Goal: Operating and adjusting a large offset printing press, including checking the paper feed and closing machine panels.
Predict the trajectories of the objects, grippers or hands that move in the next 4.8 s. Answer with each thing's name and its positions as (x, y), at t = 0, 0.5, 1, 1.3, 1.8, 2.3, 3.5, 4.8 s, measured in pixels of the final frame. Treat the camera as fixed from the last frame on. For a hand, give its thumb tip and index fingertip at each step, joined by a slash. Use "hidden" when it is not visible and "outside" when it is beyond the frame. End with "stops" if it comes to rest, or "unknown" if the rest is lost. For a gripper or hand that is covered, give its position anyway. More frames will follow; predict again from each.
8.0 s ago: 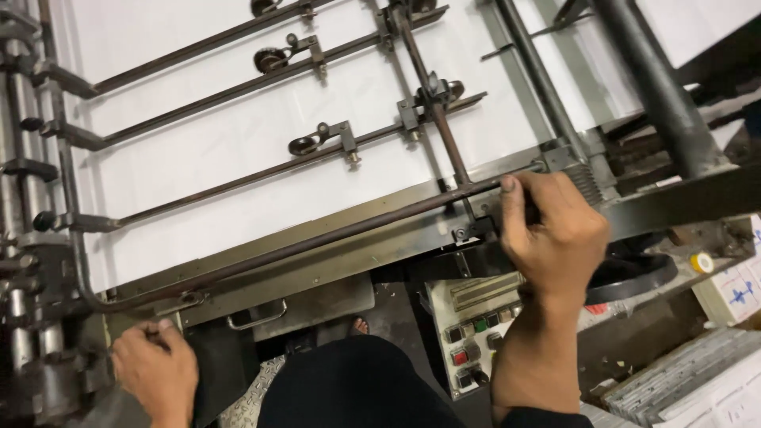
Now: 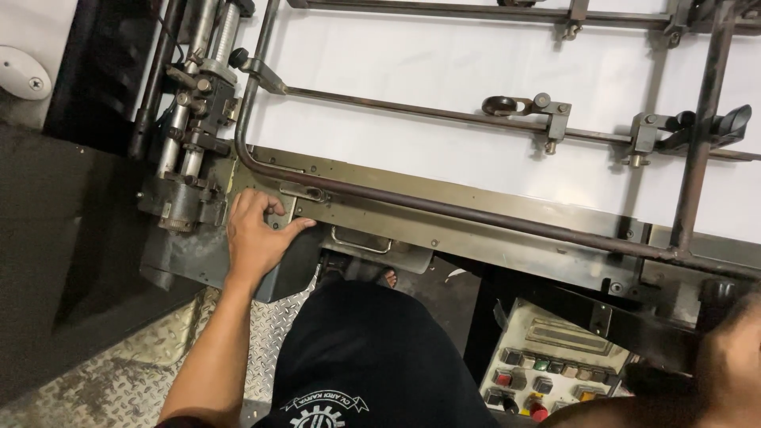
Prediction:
left hand: (310, 221)/(277, 214) (311, 220)/(277, 214) (312, 219)/(281, 213) (298, 207)/(271, 201) (295, 206)/(268, 200) (299, 209)/(271, 206) (303, 217)/(274, 211) (296, 220)/(268, 214)

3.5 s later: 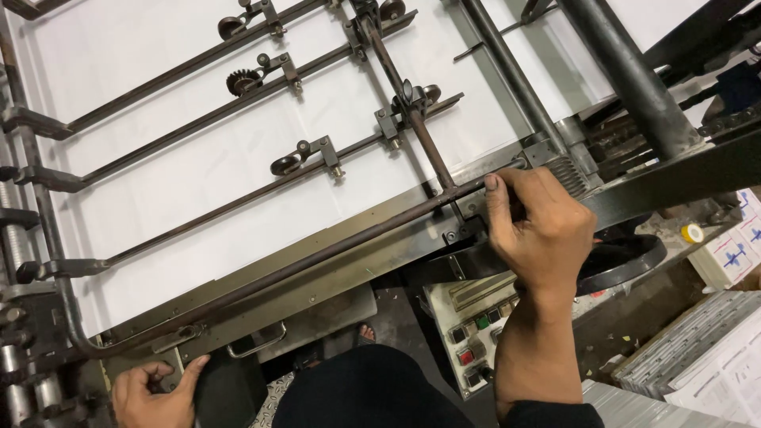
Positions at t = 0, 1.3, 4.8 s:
left hand: (203, 362)/(169, 380) (204, 369)/(171, 386) (221, 415)/(169, 415)
right hand: (493, 173)/(501, 177) (485, 176)/(492, 182) (500, 214)/(516, 221)

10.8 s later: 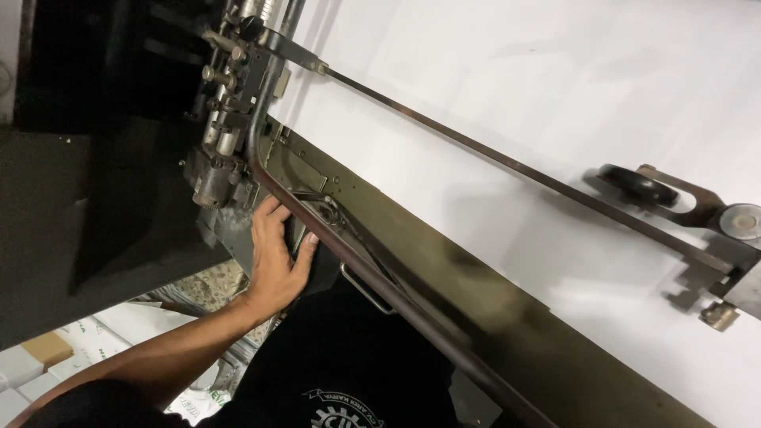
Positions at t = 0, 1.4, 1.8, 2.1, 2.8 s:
left hand: (313, 234)/(293, 201) (325, 234)/(313, 197) (342, 288)/(342, 276) (356, 300)/(371, 281) (389, 281)/(401, 253)

